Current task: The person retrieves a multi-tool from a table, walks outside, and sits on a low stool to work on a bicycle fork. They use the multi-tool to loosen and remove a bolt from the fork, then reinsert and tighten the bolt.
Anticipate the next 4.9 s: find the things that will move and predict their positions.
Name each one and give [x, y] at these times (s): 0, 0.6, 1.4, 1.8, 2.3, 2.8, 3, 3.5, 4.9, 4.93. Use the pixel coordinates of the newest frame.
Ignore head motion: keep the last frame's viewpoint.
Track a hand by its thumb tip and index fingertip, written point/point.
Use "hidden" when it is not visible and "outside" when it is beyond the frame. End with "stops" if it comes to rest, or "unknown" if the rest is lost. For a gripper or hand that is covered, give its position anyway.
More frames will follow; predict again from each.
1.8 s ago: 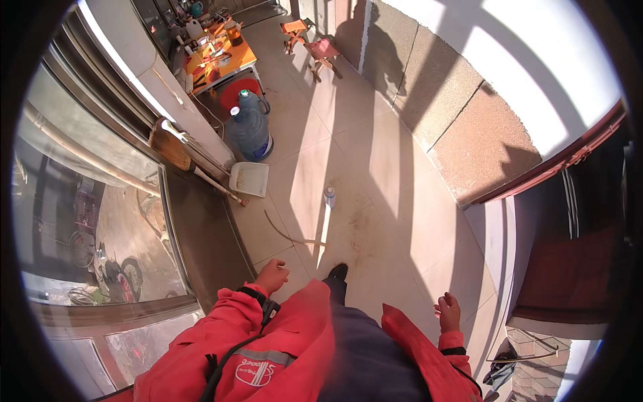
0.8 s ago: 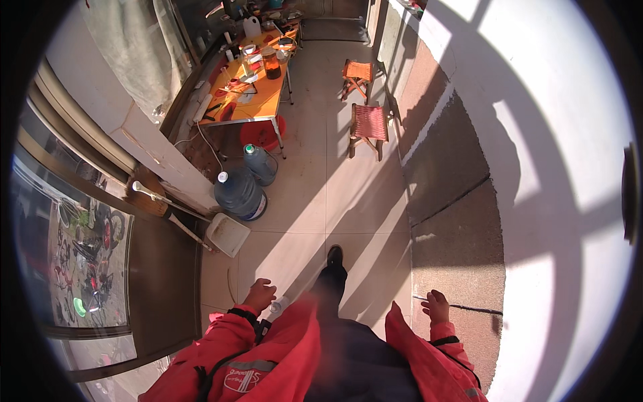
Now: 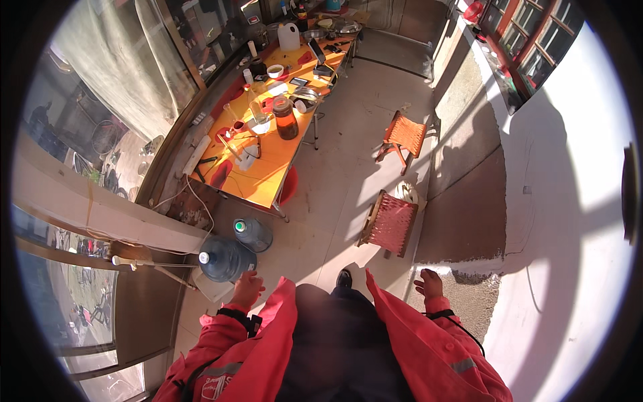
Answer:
black folding multi-tool: [334, 48] [334, 48] [334, 48] [334, 48] [333, 53] [333, 51] [341, 38] [312, 17] [215, 394] [215, 401]
left hand: [260, 278]/[255, 272] [262, 208]/[259, 210] [303, 204]/[295, 209] [316, 191]/[314, 199] [353, 175]/[352, 185] [364, 158]/[363, 168] [364, 137]/[364, 148] [376, 149]/[376, 158] [376, 341]/[378, 341] [373, 349]/[375, 348]
right hand: [422, 271]/[422, 269] [401, 160]/[402, 164] [376, 90]/[375, 88] [348, 60]/[352, 60] [333, 61]/[339, 56] [333, 56]/[338, 55] [341, 36]/[341, 40] [310, 8]/[304, 22] [218, 390]/[221, 391] [218, 397]/[221, 398]

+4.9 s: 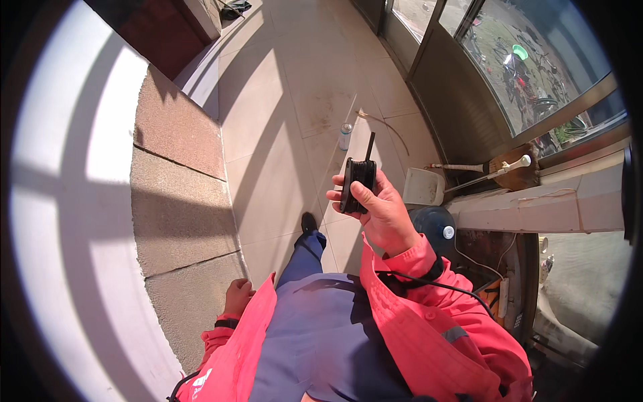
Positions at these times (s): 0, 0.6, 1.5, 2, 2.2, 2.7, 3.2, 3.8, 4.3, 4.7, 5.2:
black folding multi-tool: [359, 186] [274, 10] outside outside outside outside outside outside outside outside [484, 8]
metal-framed screen door: hidden outside outside outside outside outside outside outside [503, 16] [513, 29] [513, 29]
left hand: [248, 284]/[246, 279] [215, 126]/[215, 130] [248, 17]/[249, 20] outside outside outside outside outside outside outside outside
right hand: [357, 184]/[350, 170] [280, 22]/[279, 20] outside outside outside outside outside outside outside outside [485, 12]/[489, 16]

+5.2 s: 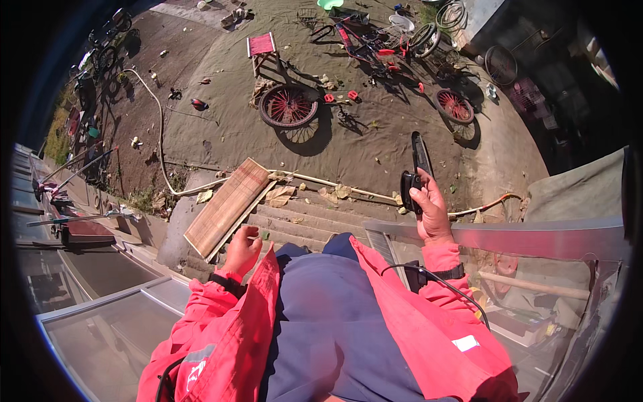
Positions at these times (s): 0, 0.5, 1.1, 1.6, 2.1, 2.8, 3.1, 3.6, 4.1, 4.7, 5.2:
black folding multi-tool: [411, 191] [463, 177] [408, 63] [368, 18] outside outside outside [319, 2] [308, 13] stops
black and red bicycle frame with fork: [362, 54] [362, 54] [362, 54] [362, 54] [362, 54] [362, 54] [362, 54] [362, 54] [362, 54] [348, 53] [346, 51]
left hand: [259, 239]/[255, 229] [289, 162]/[285, 160] [302, 86]/[299, 86] [297, 52]/[294, 54] [332, 5]/[329, 7] outside outside outside/[320, 5] [310, 12]/[309, 15] stops
right hand: [413, 190]/[415, 170] [466, 172]/[468, 166] [411, 60]/[412, 59] [371, 16]/[369, 16] outside outside outside [320, 1]/[321, 5] [340, 28]/[348, 29] [347, 37]/[350, 39] [345, 34]/[349, 36]

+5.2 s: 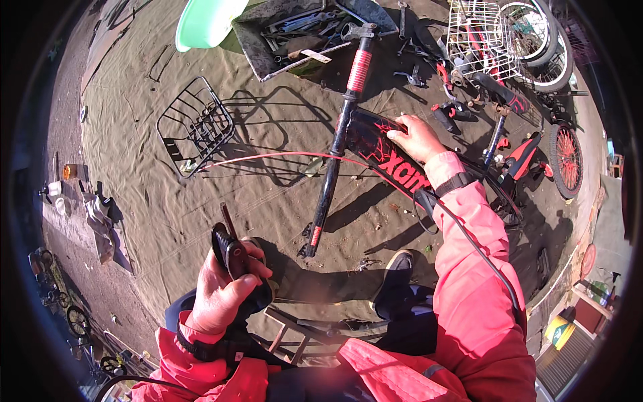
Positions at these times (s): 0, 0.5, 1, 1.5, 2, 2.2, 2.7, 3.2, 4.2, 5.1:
black folding multi-tool: [230, 252] [238, 256] [248, 264] [289, 219] [309, 243] [313, 256] [320, 280] stops
black and red bicycle frame with fork: [395, 159] [406, 178] [410, 196] [414, 215] [412, 256] [413, 268] [419, 282] [420, 319] [409, 327] [407, 325]
left hand: [254, 281]/[251, 249] [260, 285]/[257, 248] [268, 291]/[265, 255] [302, 235]/[313, 222] [335, 264]/[329, 250] [340, 277]/[335, 263] [344, 304]/[335, 278] [344, 302]/[340, 275] [348, 310]/[343, 281] [347, 310]/[344, 277]
right hand: [388, 133]/[395, 122] [403, 155]/[414, 141] [411, 185]/[429, 167] [422, 217]/[436, 198] [418, 251]/[433, 232] [418, 261]/[432, 243] [415, 276]/[431, 253] [457, 315]/[493, 275] [462, 332]/[479, 304] [451, 323]/[467, 289]

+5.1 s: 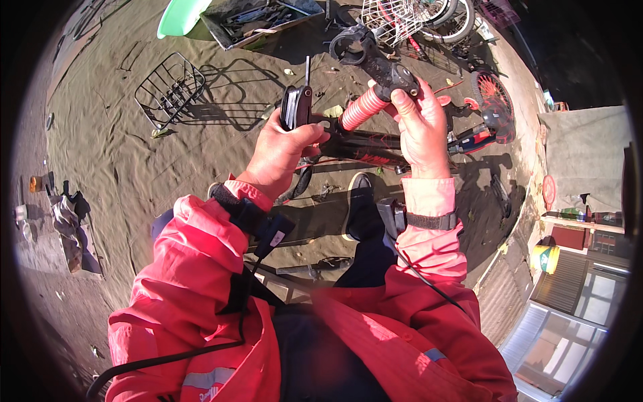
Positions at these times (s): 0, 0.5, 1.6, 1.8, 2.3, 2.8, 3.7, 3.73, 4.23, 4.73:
right hand: [394, 90]/[392, 72] [396, 92]/[391, 74] [383, 102]/[383, 81] [373, 110]/[374, 86] [359, 123]/[361, 101] [354, 126]/[356, 111] [366, 116]/[368, 96] [367, 116]/[368, 96] [374, 117]/[371, 94] [374, 117]/[371, 93]

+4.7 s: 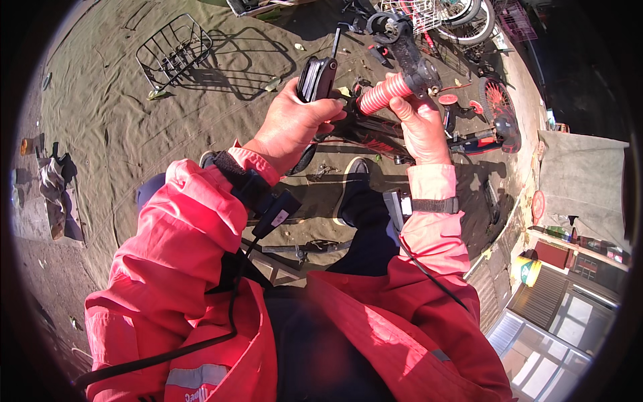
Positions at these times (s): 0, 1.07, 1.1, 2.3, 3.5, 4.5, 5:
black folding multi-tool: [316, 80] [313, 81] [312, 80] [311, 82] [348, 144] [352, 150] [308, 153]
black and red bicycle frame with fork: [382, 136] [389, 133] [389, 133] [386, 133] [392, 137] [395, 139] [386, 139]
left hand: [343, 102]/[328, 89] [335, 102]/[325, 89] [335, 102]/[325, 89] [332, 100]/[323, 92] [339, 136]/[348, 147] [344, 138]/[361, 155] [296, 145]/[323, 157]
right hand: [393, 100]/[391, 76] [407, 89]/[410, 67] [412, 88]/[414, 65] [406, 83]/[399, 66] [420, 87]/[400, 62] [413, 88]/[394, 62] [416, 93]/[394, 62]

